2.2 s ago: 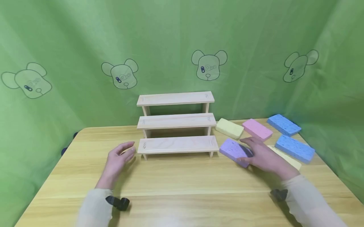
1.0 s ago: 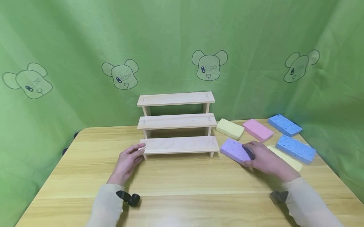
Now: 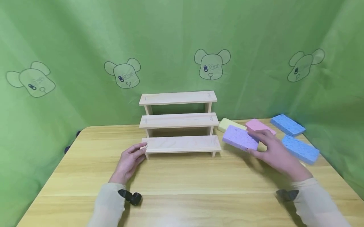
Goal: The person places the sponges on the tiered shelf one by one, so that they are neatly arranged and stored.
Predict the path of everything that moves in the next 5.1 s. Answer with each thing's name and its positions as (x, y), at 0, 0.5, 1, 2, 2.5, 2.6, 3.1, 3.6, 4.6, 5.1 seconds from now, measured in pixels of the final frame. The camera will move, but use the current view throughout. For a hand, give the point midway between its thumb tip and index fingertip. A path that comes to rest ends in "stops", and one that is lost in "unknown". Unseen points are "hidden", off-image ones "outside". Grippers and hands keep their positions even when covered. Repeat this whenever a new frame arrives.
purple sponge: (241, 138) (240, 132) (237, 126) (215, 115) (205, 111) (202, 109) (194, 106) (185, 103) (171, 95) (166, 94)
right hand: (255, 140) (257, 135) (254, 130) (232, 116) (222, 111) (220, 110) (212, 106) (203, 102) (189, 95) (183, 93)

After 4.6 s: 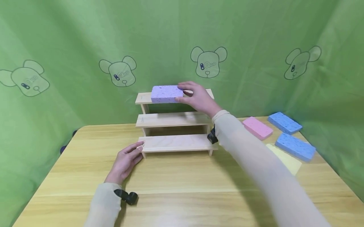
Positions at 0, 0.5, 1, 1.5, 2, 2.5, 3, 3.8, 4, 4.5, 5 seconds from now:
right hand: (185, 93) (180, 92) (182, 94) (199, 96) (212, 103) (231, 110) (243, 116) (246, 123) (246, 125) (242, 126) (242, 128)

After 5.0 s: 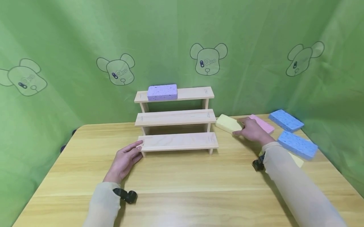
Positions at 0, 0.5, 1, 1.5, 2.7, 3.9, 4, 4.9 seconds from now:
yellow sponge: (229, 124) (230, 124) (232, 126) (232, 125) (238, 117) (225, 105) (223, 103) (208, 93)
right hand: (243, 126) (244, 127) (246, 126) (248, 125) (257, 119) (244, 106) (242, 104) (226, 91)

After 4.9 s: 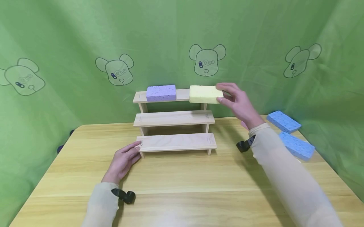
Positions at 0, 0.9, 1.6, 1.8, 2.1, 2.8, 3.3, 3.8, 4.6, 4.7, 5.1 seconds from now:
yellow sponge: (206, 94) (197, 91) stops
right hand: (225, 92) (215, 88) (215, 86) (221, 87) (231, 92) (250, 109) (272, 127) (298, 148) (298, 160) stops

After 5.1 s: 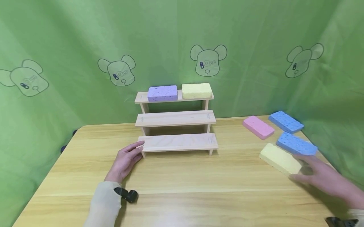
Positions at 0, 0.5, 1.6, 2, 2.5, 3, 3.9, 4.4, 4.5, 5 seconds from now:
yellow sponge: (280, 159) (280, 157) (266, 142) (258, 136) (250, 132) (243, 128) (225, 126) (213, 122) (212, 122) (201, 121)
right hand: (299, 163) (300, 159) (290, 146) (280, 141) (274, 136) (265, 130) (249, 127) (235, 121) (234, 121) (223, 120)

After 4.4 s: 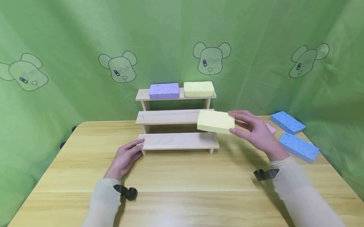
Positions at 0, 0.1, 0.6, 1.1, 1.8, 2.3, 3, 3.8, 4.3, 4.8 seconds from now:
yellow sponge: (216, 122) (215, 122) (204, 120) (195, 118) (180, 117) (175, 115) (162, 115) stops
right hand: (237, 121) (236, 121) (226, 120) (217, 117) (202, 116) (197, 115) (183, 114) (194, 114) (217, 117) (237, 120)

